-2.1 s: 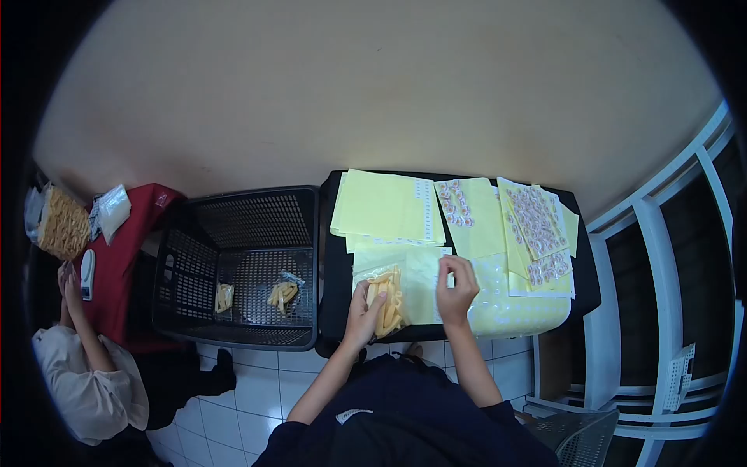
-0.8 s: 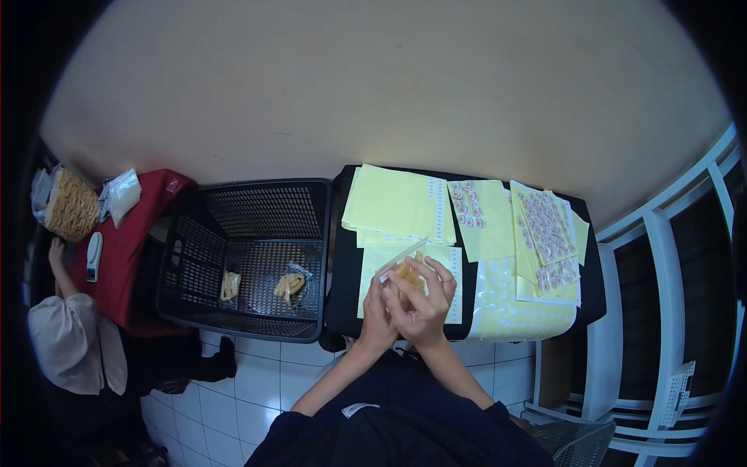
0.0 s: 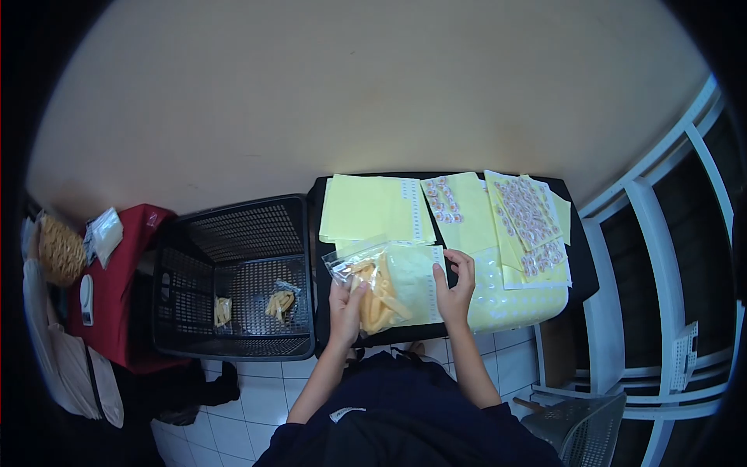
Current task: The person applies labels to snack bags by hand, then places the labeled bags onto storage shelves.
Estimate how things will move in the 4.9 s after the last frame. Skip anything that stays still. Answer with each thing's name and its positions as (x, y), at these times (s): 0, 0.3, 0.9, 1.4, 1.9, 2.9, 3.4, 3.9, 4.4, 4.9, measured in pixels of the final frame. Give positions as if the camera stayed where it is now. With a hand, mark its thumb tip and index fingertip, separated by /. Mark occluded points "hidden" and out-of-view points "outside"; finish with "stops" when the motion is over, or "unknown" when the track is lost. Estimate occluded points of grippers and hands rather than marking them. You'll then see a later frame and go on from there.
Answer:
clear bag of yellow snack sticks: (373, 292) (380, 295) (379, 296) (381, 295) (381, 295) (383, 295) (391, 298) (388, 281) (395, 299) (395, 306)
round pink sticker: hidden hidden hidden hidden hidden hidden (445, 200) (455, 211) (405, 289) (400, 299)
left hand: (363, 283)/(353, 262) (367, 286)/(377, 275) (367, 286)/(374, 274) (369, 287)/(376, 274) (368, 285)/(376, 274) (372, 287)/(378, 275) (385, 291)/(385, 278) (377, 278)/(376, 262) (395, 299)/(395, 275) (396, 307)/(396, 281)
right hand: (438, 268)/(448, 255) (458, 246)/(462, 237) (437, 221)/(443, 214) (444, 218)/(441, 211) (442, 214)/(443, 214) (441, 215)/(445, 212) (437, 214)/(440, 216) (453, 200)/(453, 201) (408, 284)/(405, 286) (404, 293)/(395, 295)

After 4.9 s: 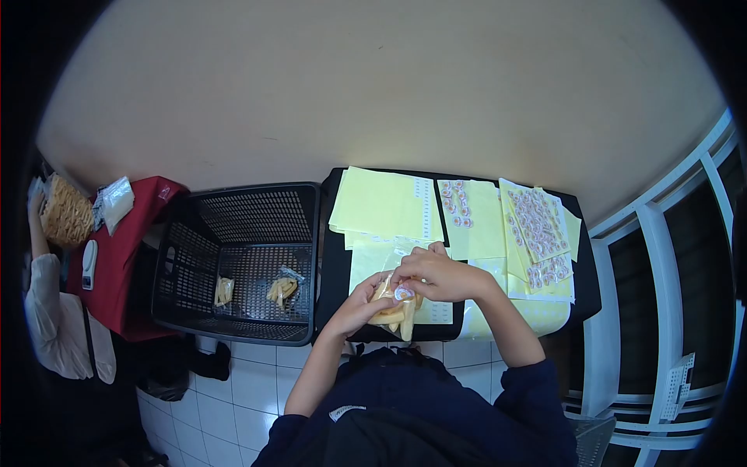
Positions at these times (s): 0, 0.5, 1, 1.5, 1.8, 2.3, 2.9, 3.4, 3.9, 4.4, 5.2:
clear bag of yellow snack sticks: (397, 300) (396, 295) (398, 285) (400, 283) (407, 289) (444, 334) (558, 461) hidden hidden hidden hidden
clear bag of yellow snack sticks: (282, 288) (282, 288) (282, 288) (282, 288) (282, 288) (282, 288) (282, 288) (282, 288) (282, 288) (286, 284) (309, 234)
round pink sticker: (403, 293) (402, 289) (399, 292) (402, 289) (409, 298) (446, 341) hidden hidden hidden hidden hidden
left hand: (398, 301)/(401, 276) (399, 299)/(398, 271) (394, 288)/(385, 262) (395, 280)/(390, 264) (407, 285)/(402, 271) (448, 328)/(448, 314) (452, 337)/(451, 325) (412, 369)/(411, 362) (259, 281)/(252, 280) (291, 291)/(275, 275) (335, 247)/(302, 232)
right hand: (408, 287)/(398, 289) (403, 287)/(400, 276) (398, 297)/(421, 276) (404, 293)/(420, 280) (405, 304)/(427, 292) (439, 348)/(464, 340) (561, 458)/(568, 466) (572, 418)/(581, 414) (348, 319)/(346, 313) (338, 304)/(339, 301) (330, 233)/(335, 219)

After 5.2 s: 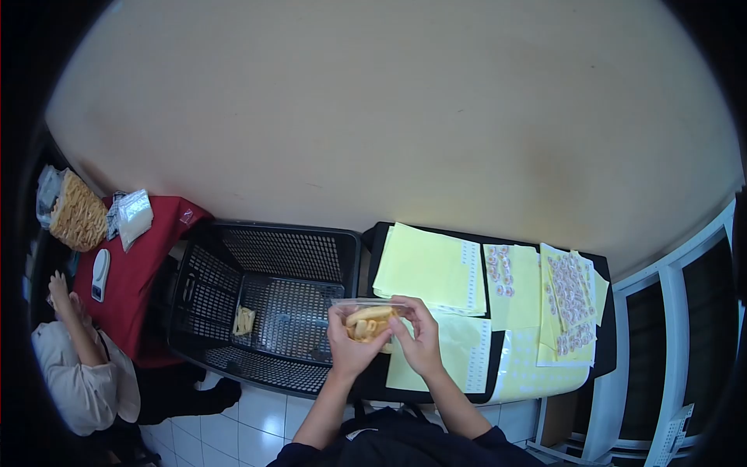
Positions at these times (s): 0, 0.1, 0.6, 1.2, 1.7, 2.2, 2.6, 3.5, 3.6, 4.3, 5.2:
clear bag of yellow snack sticks: (370, 323) (394, 337) (474, 380) (479, 404) (486, 401) (485, 380) (494, 365) (455, 379) (454, 376) (428, 355) (447, 355)
left hand: (390, 330)/(355, 311) (413, 340)/(376, 320) (464, 361)/(457, 344) (469, 376)/(470, 372) (477, 372)/(476, 370) (467, 355)/(468, 351) (463, 347)/(467, 343) (451, 373)/(452, 361) (443, 366)/(446, 356) (407, 328)/(428, 331) (422, 336)/(433, 329)
right hand: (390, 320)/(394, 304) (412, 324)/(410, 316) (481, 354)/(479, 348) (477, 378)/(479, 372) (484, 373)/(486, 369) (496, 354)/(489, 349) (496, 349)/(500, 343) (462, 367)/(462, 363) (466, 360)/(464, 354) (475, 354)/(489, 336) (476, 354)/(480, 348)

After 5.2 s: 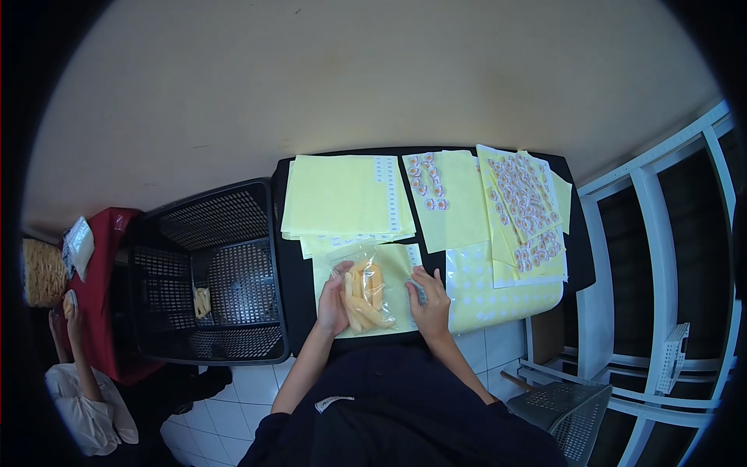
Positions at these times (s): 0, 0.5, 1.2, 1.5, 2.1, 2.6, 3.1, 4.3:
clear bag of yellow snack sticks: (366, 293) (378, 293) (389, 294) (390, 294) (370, 292) (368, 287) (370, 286) (377, 271)
round pink sticker: (442, 204) (442, 204) (442, 204) (442, 204) (442, 204) hidden hidden (410, 267)
small white label: hidden (429, 271) (382, 277) (376, 281) (342, 266) (345, 259) (349, 259) hidden
left hand: (338, 275)/(352, 264) (378, 291)/(366, 271) (394, 299)/(388, 274) (394, 303)/(391, 276) (347, 263)/(356, 265) (333, 258)/(350, 258) (337, 258)/(354, 257) (383, 287)/(359, 247)
right hand: (410, 285)/(414, 277) (427, 275)/(429, 275) (389, 280)/(391, 276) (386, 283)/(395, 279) (441, 212)/(446, 206) (433, 204)/(438, 203) (437, 195)/(442, 193) (405, 262)/(436, 235)

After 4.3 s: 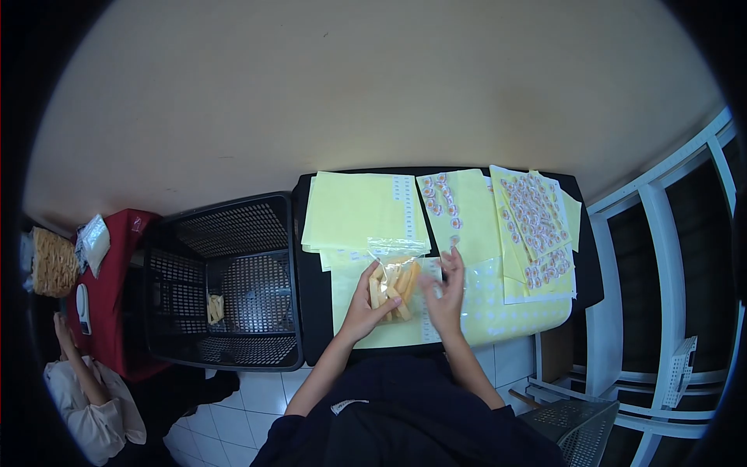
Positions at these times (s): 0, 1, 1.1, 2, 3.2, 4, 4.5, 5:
clear bag of yellow snack sticks: (393, 285) (390, 284) (390, 285) (396, 294) (585, 415) hidden hidden hidden
round pink sticker: (425, 281) (392, 282) (391, 283) (396, 302) (591, 420) hidden hidden hidden
left hand: (399, 300)/(377, 262) (399, 303)/(379, 263) (398, 302)/(379, 262) (390, 304)/(379, 271) (456, 403)/(462, 381) (455, 436)/(452, 417) (241, 351)/(233, 338) (216, 313)/(204, 315)
right hand: (420, 276)/(451, 252) (401, 281)/(405, 276) (398, 283)/(402, 276) (398, 308)/(399, 290) (585, 421)/(593, 423) (583, 428)/(588, 425) (351, 367)/(345, 362) (309, 347)/(307, 339)

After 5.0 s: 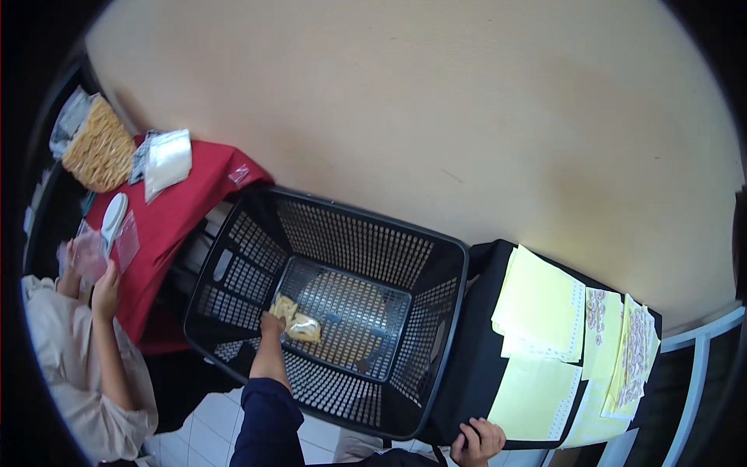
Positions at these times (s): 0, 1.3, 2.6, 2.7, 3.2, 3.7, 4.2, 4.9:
clear bag of yellow snack sticks: (302, 328) (526, 426) (566, 437) (568, 434) (561, 432) (564, 423) (562, 415) (569, 420)
left hand: (284, 319)/(266, 313) (551, 457)/(574, 413) (597, 424)/(600, 388) (600, 425)/(605, 388) (593, 406)/(594, 371) (588, 397)/(587, 358) (581, 402)/(582, 356) (583, 407)/(585, 380)
right hand: (463, 432)/(466, 425) (538, 430)/(538, 412) (600, 425)/(603, 416) (601, 425)/(604, 415) (594, 410)/(594, 406) (586, 406)/(595, 384) (585, 405)/(596, 378) (601, 408)/(602, 394)

